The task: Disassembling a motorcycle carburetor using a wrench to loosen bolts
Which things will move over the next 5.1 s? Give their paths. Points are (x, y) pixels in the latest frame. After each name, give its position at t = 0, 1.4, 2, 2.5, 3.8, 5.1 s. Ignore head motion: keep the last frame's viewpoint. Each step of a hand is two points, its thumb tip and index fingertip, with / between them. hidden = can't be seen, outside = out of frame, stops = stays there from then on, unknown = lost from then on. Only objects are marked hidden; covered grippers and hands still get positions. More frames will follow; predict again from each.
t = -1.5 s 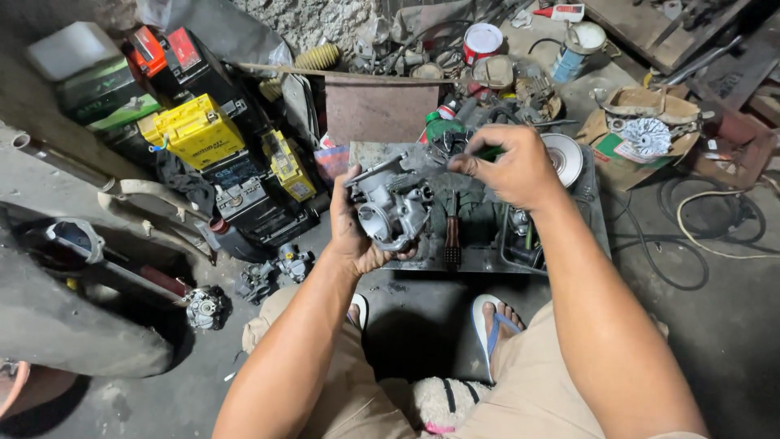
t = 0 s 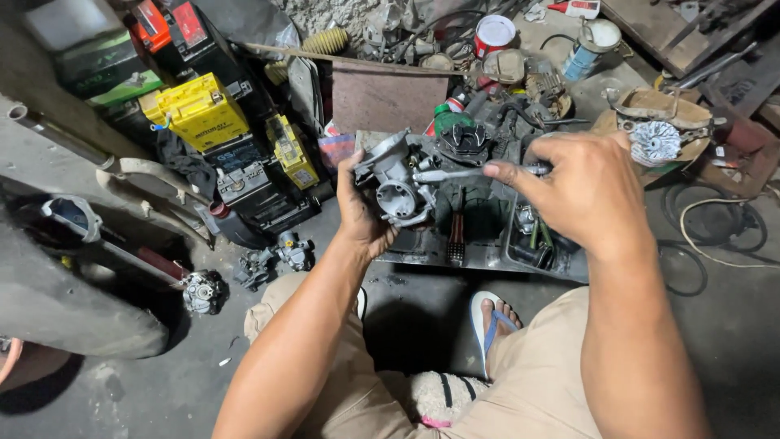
silver metal carburetor body: (396, 183) (382, 183) (371, 176) (373, 172) (367, 169) (360, 164)
gray and green toothbrush: (475, 173) (463, 162) (455, 156) (463, 162) (469, 163) (448, 170)
left hand: (360, 152)/(404, 155) (344, 154)/(391, 161) (327, 151)/(382, 153) (326, 149)/(382, 146) (322, 157)/(360, 140) (315, 149)/(359, 144)
right hand: (486, 171)/(545, 185) (477, 158)/(512, 188) (461, 149)/(495, 166) (464, 160)/(503, 173) (478, 164)/(514, 156) (458, 171)/(493, 163)

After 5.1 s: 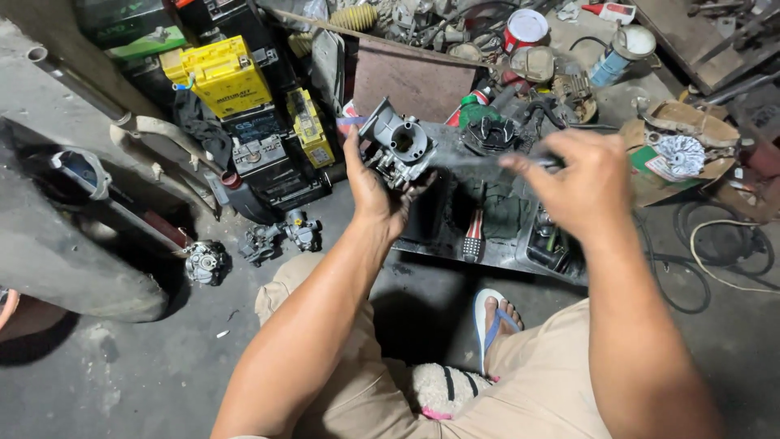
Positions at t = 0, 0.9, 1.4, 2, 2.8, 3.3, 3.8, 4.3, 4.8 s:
silver metal carburetor body: (397, 146) (407, 136) (407, 139) (415, 141) (414, 145) (412, 142) (416, 142) (431, 145) (424, 142)
gray and green toothbrush: (487, 162) (475, 165) (471, 161) (467, 164) (461, 166) (474, 159) (468, 166) (466, 174) (472, 169)
left hand: (354, 125)/(397, 125) (369, 118)/(403, 133) (380, 110)/(408, 122) (398, 111)/(423, 122) (391, 108)/(410, 124) (388, 107)/(410, 119) (387, 105)/(415, 120) (403, 119)/(426, 133) (394, 114)/(423, 131)
right hand: (499, 164)/(535, 160) (489, 168)/(521, 171) (490, 164)/(525, 171) (472, 169)/(503, 169) (468, 167)/(500, 163) (489, 158)/(517, 162) (482, 168)/(508, 172) (470, 176)/(491, 186) (486, 173)/(516, 182)

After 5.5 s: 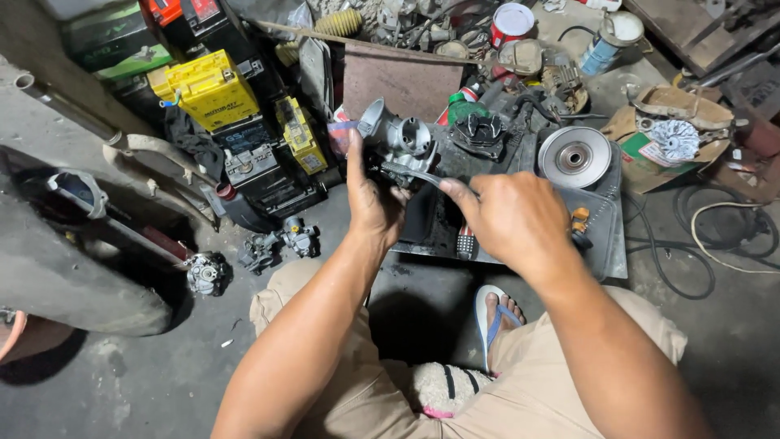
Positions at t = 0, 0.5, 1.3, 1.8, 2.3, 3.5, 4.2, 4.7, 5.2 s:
silver metal carburetor body: (397, 141) (400, 144) (403, 146) (399, 140) (372, 134) (401, 147) (397, 142) (393, 146) (388, 147)
gray and green toothbrush: (434, 179) (433, 180) (460, 165) (440, 169) (455, 160) (439, 162) (473, 159) (481, 144) (491, 123)
left hand: (351, 115)/(389, 124) (358, 117)/(395, 131) (395, 116)/(393, 129) (400, 130)/(371, 145) (357, 106)/(365, 127) (378, 118)/(399, 130) (348, 121)/(409, 142) (358, 122)/(387, 129) (359, 122)/(387, 127)
right hand: (448, 185)/(481, 209) (447, 183)/(471, 215) (472, 168)/(496, 162) (437, 176)/(460, 172) (472, 160)/(493, 164) (452, 167)/(473, 172) (485, 162)/(495, 168) (470, 210)/(478, 202) (513, 146)/(509, 153)

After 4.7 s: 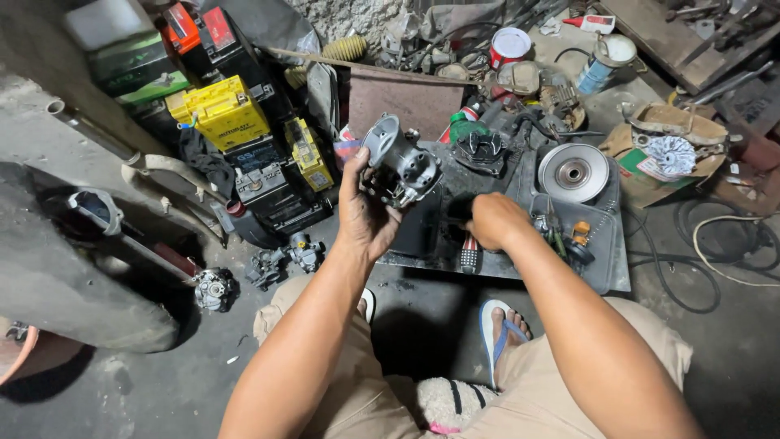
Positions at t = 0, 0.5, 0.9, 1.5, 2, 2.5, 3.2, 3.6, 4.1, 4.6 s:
gray and green toothbrush: (482, 160) (491, 141) (464, 174) (464, 171) (473, 170) (473, 150) (446, 175) (468, 172) (463, 181) (504, 144)
left hand: (366, 141)/(393, 147) (367, 141)/(392, 145) (376, 143)/(391, 147) (390, 141)/(399, 141) (405, 144)/(396, 139) (373, 149)/(378, 137) (331, 136)/(375, 147) (328, 138)/(378, 141) (339, 139)/(389, 147) (340, 143)/(387, 145)
right hand: (473, 223)/(481, 216) (513, 162)/(509, 168) (478, 190)/(479, 184) (479, 190)/(475, 186) (490, 189)/(486, 185) (491, 169)/(494, 165) (464, 194)/(469, 195) (482, 188)/(487, 192) (486, 196)/(495, 189) (516, 163)/(522, 163)

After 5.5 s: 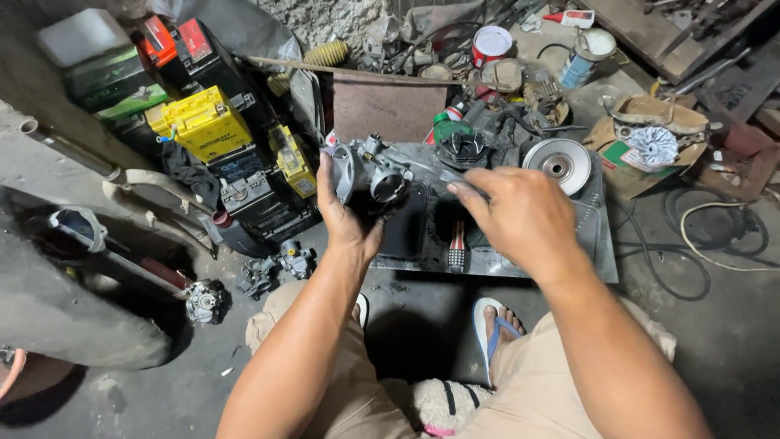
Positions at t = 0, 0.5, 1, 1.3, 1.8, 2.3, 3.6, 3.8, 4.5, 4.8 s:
silver metal carburetor body: (369, 173) (374, 167) (385, 167) (384, 172) (383, 177) (401, 185) (426, 187) (427, 187) (382, 166) (371, 164)
gray and green toothbrush: (441, 174) (447, 166) (444, 149) (454, 162) (477, 139) (455, 172) (426, 153) (431, 162) (466, 108) (463, 119)
left hand: (320, 143)/(370, 152) (329, 141)/(368, 142) (340, 155)/(374, 152) (355, 169)/(369, 159) (380, 175)/(374, 149) (426, 190)/(392, 152) (438, 221)/(407, 154) (458, 211)/(416, 146) (416, 182)/(382, 159) (406, 179)/(361, 152)
right hand: (461, 188)/(464, 182) (463, 186)/(467, 184) (464, 171)/(465, 173) (469, 171)/(471, 171) (496, 151)/(493, 159) (463, 175)/(485, 172) (439, 176)/(448, 158) (444, 180)/(448, 156) (489, 128)/(483, 159) (457, 224)/(455, 214)

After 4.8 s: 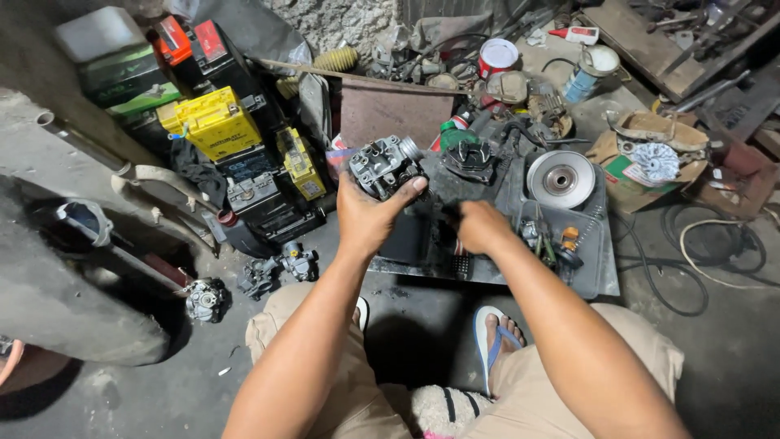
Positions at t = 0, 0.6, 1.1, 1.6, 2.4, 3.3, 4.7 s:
silver metal carburetor body: (385, 167) (365, 161) (384, 165) (412, 174) (416, 187) (380, 162) (382, 178)
gray and green toothbrush: (475, 126) (469, 152) (449, 174) (472, 163) (479, 179) (451, 167) (451, 163)
left hand: (420, 183)/(375, 155) (398, 177)/(340, 149) (421, 175)/(362, 142) (442, 196)/(403, 145) (416, 223)/(416, 159) (420, 184)/(362, 149) (343, 139)/(381, 146)
right hand: (462, 230)/(461, 221) (491, 176)/(483, 169) (466, 200)/(467, 191) (492, 184)/(491, 180) (499, 195)/(497, 189) (468, 192)/(472, 182) (479, 178)/(473, 167)

